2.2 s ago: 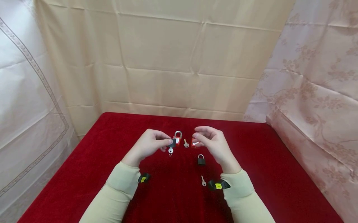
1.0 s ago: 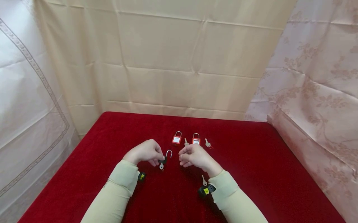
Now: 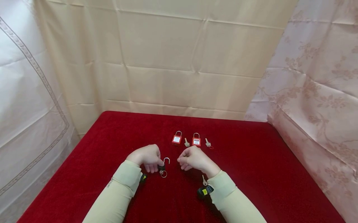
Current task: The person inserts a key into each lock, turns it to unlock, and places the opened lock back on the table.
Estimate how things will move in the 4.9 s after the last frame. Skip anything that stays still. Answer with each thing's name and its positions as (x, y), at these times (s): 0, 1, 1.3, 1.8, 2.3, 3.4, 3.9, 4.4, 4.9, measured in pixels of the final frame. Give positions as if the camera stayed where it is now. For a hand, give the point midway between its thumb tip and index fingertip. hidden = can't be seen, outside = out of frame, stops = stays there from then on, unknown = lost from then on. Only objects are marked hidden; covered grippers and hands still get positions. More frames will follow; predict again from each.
left hand: (160, 166) (159, 162) (162, 151) (161, 136) (165, 135) (183, 145) (185, 150) (185, 155) (187, 158)
right hand: (179, 161) (178, 162) (182, 153) (194, 140) (197, 138) (210, 149) (209, 155) (207, 163) (207, 175)

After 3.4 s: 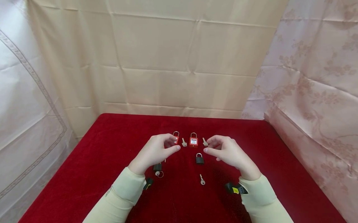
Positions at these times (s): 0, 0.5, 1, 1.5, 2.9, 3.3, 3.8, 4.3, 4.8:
silver round-headed key: (202, 180) (202, 180) (202, 180) (202, 180) (201, 178) (200, 178) (197, 177) (198, 162) (200, 154)
left hand: (179, 145) (181, 150) (182, 155) (184, 158) (183, 165) (183, 165) (183, 162) (183, 157) (180, 152)
right hand: (206, 148) (205, 154) (204, 162) (204, 174) (203, 182) (202, 183) (201, 180) (200, 167) (201, 158)

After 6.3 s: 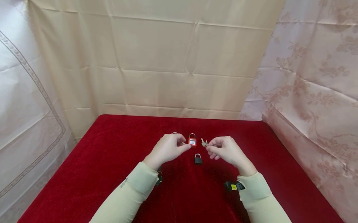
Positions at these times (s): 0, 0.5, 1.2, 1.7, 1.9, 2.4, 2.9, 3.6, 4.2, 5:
black padlock: (198, 160) (198, 160) (198, 160) (198, 160) (198, 160) (200, 161) (200, 162) (201, 161) (200, 156) (191, 141)
silver round-headed key: (207, 145) (211, 144) (209, 149) (209, 152) (209, 152) (210, 152) (211, 152) (210, 152) (211, 146) (205, 141)
left hand: (189, 146) (196, 151) (198, 156) (198, 159) (199, 159) (200, 161) (201, 161) (202, 161) (200, 158) (192, 141)
right hand: (208, 150) (211, 148) (210, 153) (211, 156) (211, 156) (212, 156) (212, 156) (212, 155) (212, 149) (205, 146)

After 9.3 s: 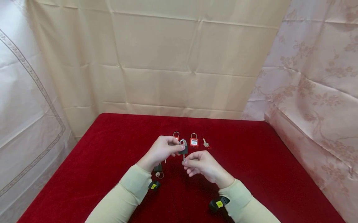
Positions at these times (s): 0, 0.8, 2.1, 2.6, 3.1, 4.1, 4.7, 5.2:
right hand: (184, 164) (185, 164) (186, 159) stops

